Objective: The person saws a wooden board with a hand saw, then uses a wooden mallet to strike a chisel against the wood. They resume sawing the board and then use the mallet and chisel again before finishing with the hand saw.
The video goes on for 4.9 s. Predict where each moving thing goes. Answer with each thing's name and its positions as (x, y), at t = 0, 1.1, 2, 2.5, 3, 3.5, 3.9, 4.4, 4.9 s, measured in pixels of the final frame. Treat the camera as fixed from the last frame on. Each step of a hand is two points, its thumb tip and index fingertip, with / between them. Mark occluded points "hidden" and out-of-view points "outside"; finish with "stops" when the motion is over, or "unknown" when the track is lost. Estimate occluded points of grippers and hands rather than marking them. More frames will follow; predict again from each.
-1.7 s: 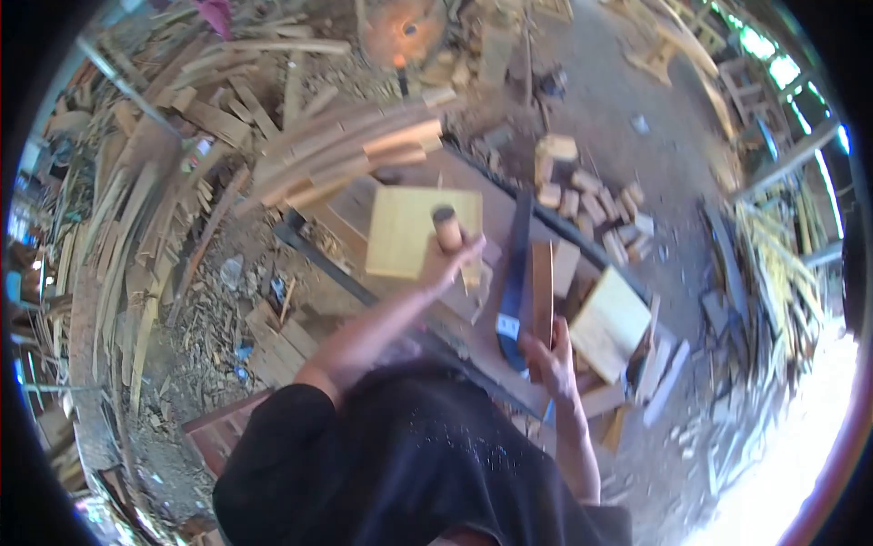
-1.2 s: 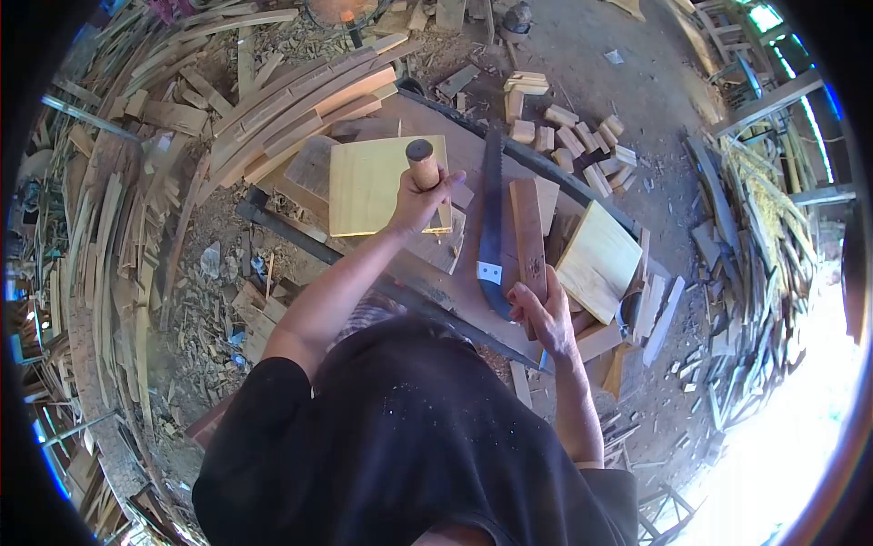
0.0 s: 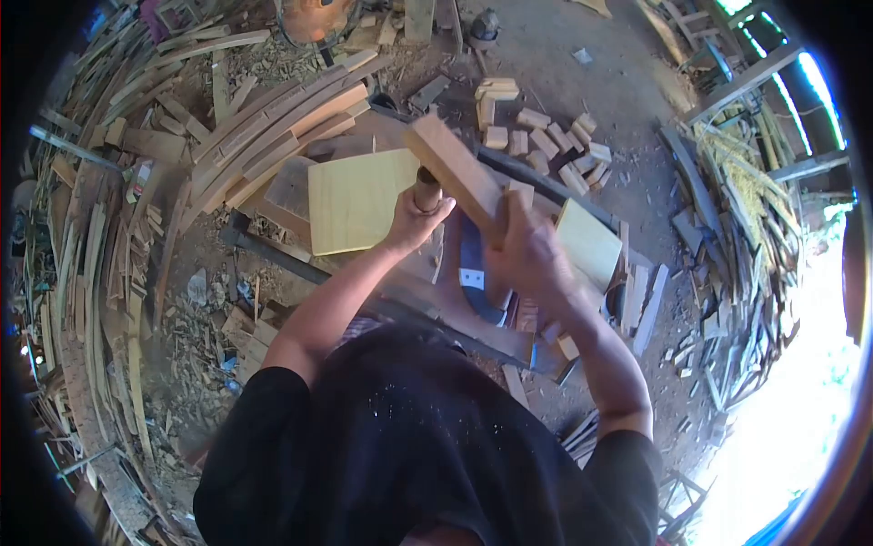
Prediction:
wooden-handled chisel: (427, 197) (408, 203) (433, 206) (418, 207) (393, 191) (381, 203) (372, 204) (366, 220) (397, 224)
long wooden mallet block: (461, 177) (507, 166) (681, 98) (424, 174) (460, 184) (446, 229) (433, 255) (469, 297) (473, 278)
left hand: (453, 203)/(441, 207) (439, 198)/(426, 208) (454, 210)/(445, 209) (443, 207)/(431, 211) (430, 197)/(418, 202) (415, 207)/(403, 209) (402, 213)/(391, 216) (404, 221)/(391, 228) (429, 223)/(418, 229)
right hand: (500, 234)/(508, 199) (507, 240)/(527, 206) (548, 175)/(558, 140) (489, 225)/(497, 192) (496, 243)/(505, 210) (448, 275)/(460, 261) (440, 306)/(451, 289) (484, 340)/(494, 321) (484, 326)/(497, 305)

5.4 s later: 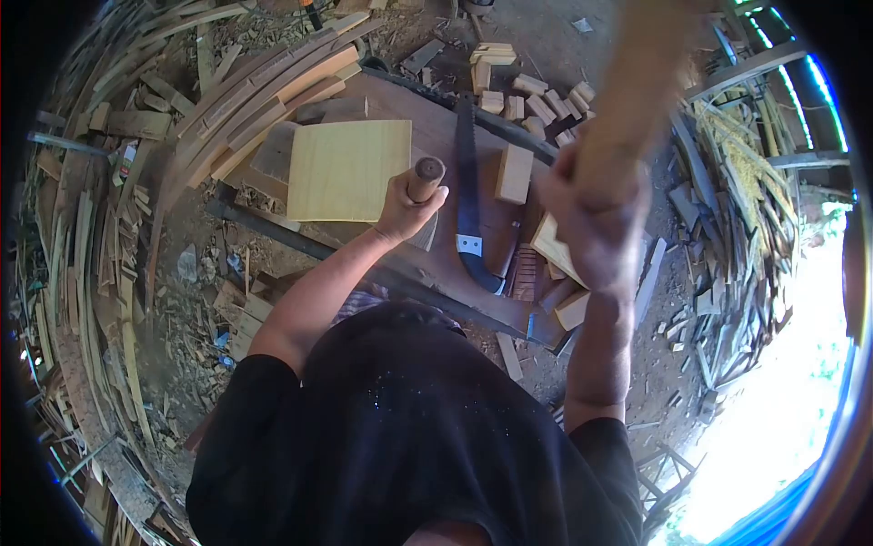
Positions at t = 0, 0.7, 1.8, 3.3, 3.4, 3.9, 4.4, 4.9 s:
wooden-handled chisel: (421, 186) (413, 176) (407, 149) (590, 235) stops
long wooden mallet block: (634, 96) (534, 70) (491, 192) (595, 264) stops
hand saw: (468, 201) (468, 201) (468, 201) (468, 201) (468, 201) (461, 187) (449, 173) (416, 194)
square yellow wooden board: (349, 171) (349, 171) (349, 171) (349, 171) (349, 171) (354, 173) (329, 175) (350, 213)
left hand: (443, 190)/(432, 191) (435, 181)/(423, 188) (430, 158)/(413, 172) (566, 240)/(561, 225) (540, 219)/(538, 206) (394, 147)/(376, 122) (307, 124)/(292, 144) (318, 196)/(285, 195)
right hand: (528, 194)/(559, 152) (529, 178)/(549, 125) (502, 260)/(526, 231) (528, 296)/(543, 282) (502, 289)/(513, 272) (457, 270)/(478, 245) (446, 254)/(470, 233) (436, 274)/(449, 261)

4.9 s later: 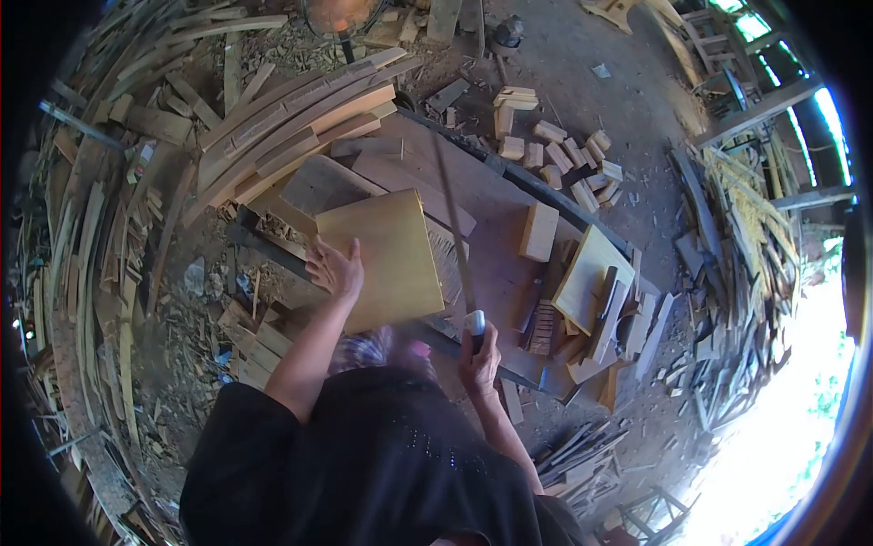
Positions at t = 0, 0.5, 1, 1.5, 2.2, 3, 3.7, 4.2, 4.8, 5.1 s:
hand saw: (461, 259) (445, 269) (474, 283) (477, 271) (476, 222) (485, 245) (485, 238) (491, 265) (494, 216) (486, 231)
square yellow wooden board: (381, 261) (384, 262) (395, 275) stops
left hand: (351, 242)/(317, 236) (412, 189)/(404, 195) (432, 201)/(423, 211) (429, 201)/(421, 213) (431, 202)/(424, 210) stops
right hand: (468, 332)/(481, 322) (446, 346)/(460, 334) (452, 364)/(468, 352) (450, 368)/(466, 363) (452, 305)/(463, 301) (459, 328)/(472, 326) (459, 342)/(473, 343) (462, 357)/(477, 357) (468, 295)/(481, 298) (454, 302)/(469, 300)

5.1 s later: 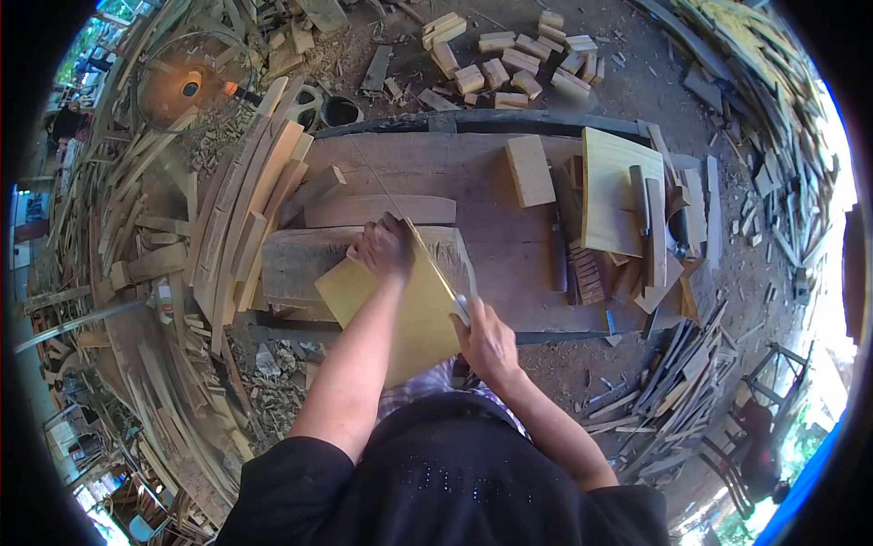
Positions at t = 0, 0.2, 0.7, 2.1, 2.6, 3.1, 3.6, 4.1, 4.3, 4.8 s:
hand saw: (430, 258) (466, 312) (468, 314) (462, 299) (463, 300) (448, 273) (434, 254) (424, 236) (471, 315) (473, 312)
right hand: (457, 325)/(473, 314) (500, 384)/(518, 374) (505, 385)/(520, 380) (496, 376)/(511, 370) (496, 370)/(509, 363) (480, 343)/(494, 336) (468, 323)/(479, 313) (461, 311)/(473, 300) (506, 382)/(521, 372) (504, 381)/(517, 372)

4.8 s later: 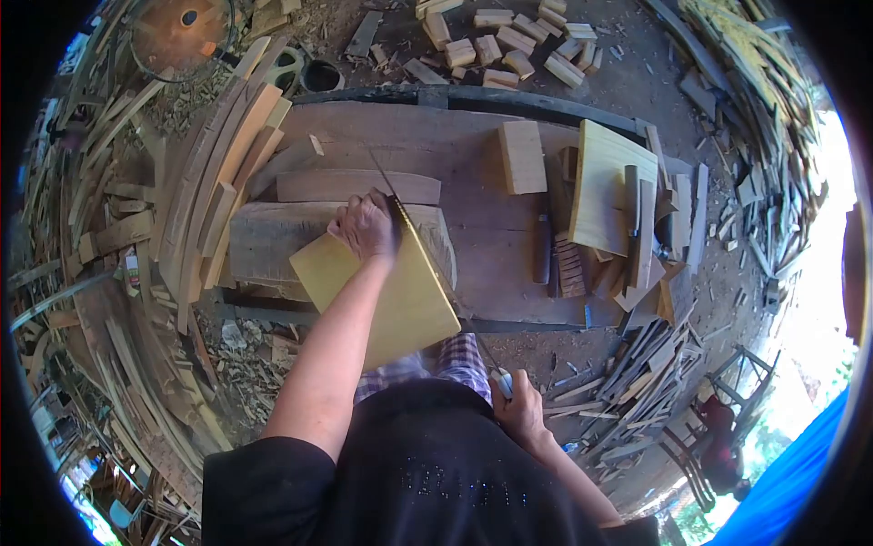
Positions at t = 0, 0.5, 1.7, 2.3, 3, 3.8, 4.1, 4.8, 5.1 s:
hand saw: (454, 303) (452, 301) (418, 240) (463, 308) (415, 236) (427, 255) (456, 295) (404, 216) (451, 291)
right hand: (484, 375)/(497, 367) (487, 375)/(500, 366) (455, 317)/(468, 302) (493, 379)/(507, 368) (442, 300)/(457, 287) (465, 324)/(476, 310) (493, 370)/(507, 365) (452, 305)/(462, 286) (489, 360)/(502, 350)

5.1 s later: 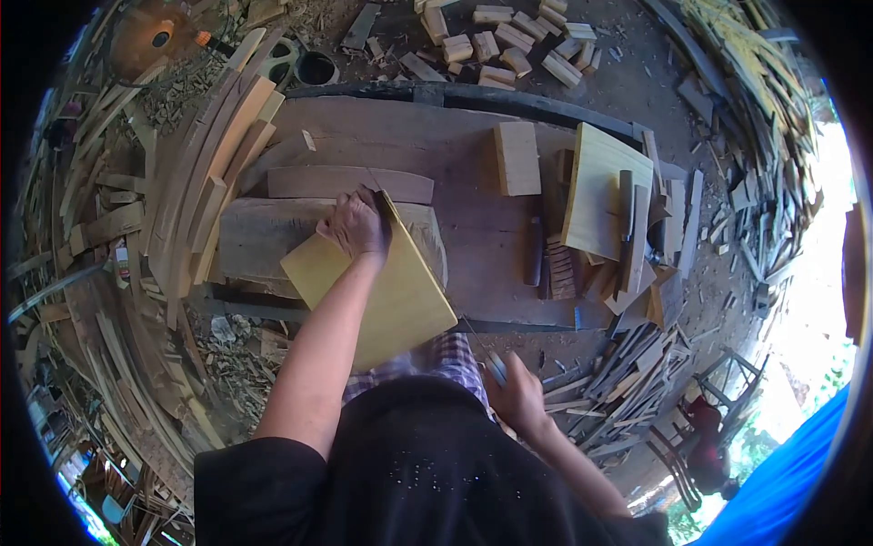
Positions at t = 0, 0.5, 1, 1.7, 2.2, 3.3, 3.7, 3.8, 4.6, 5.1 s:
hand saw: (442, 293) (421, 264) (408, 240) (445, 291) (466, 317) (422, 259) (444, 276) (407, 230) (536, 314) (535, 308)
left hand: (364, 191)/(363, 203) (362, 192)/(363, 201) (360, 188)/(362, 201) (361, 189)/(365, 202) (359, 189)/(362, 204) (357, 187)/(362, 201) (358, 188)/(364, 203) (359, 187)/(364, 203) (421, 243)/(407, 225) (485, 347)/(480, 335)
right hand: (478, 362)/(492, 353) (455, 332)/(468, 321) (444, 310)/(456, 294) (477, 360)/(488, 349) (487, 374)/(501, 364) (454, 312)/(465, 297) (472, 339)/(486, 328) (441, 294)/(454, 279) (541, 387)/(551, 389) (540, 386)/(549, 388)

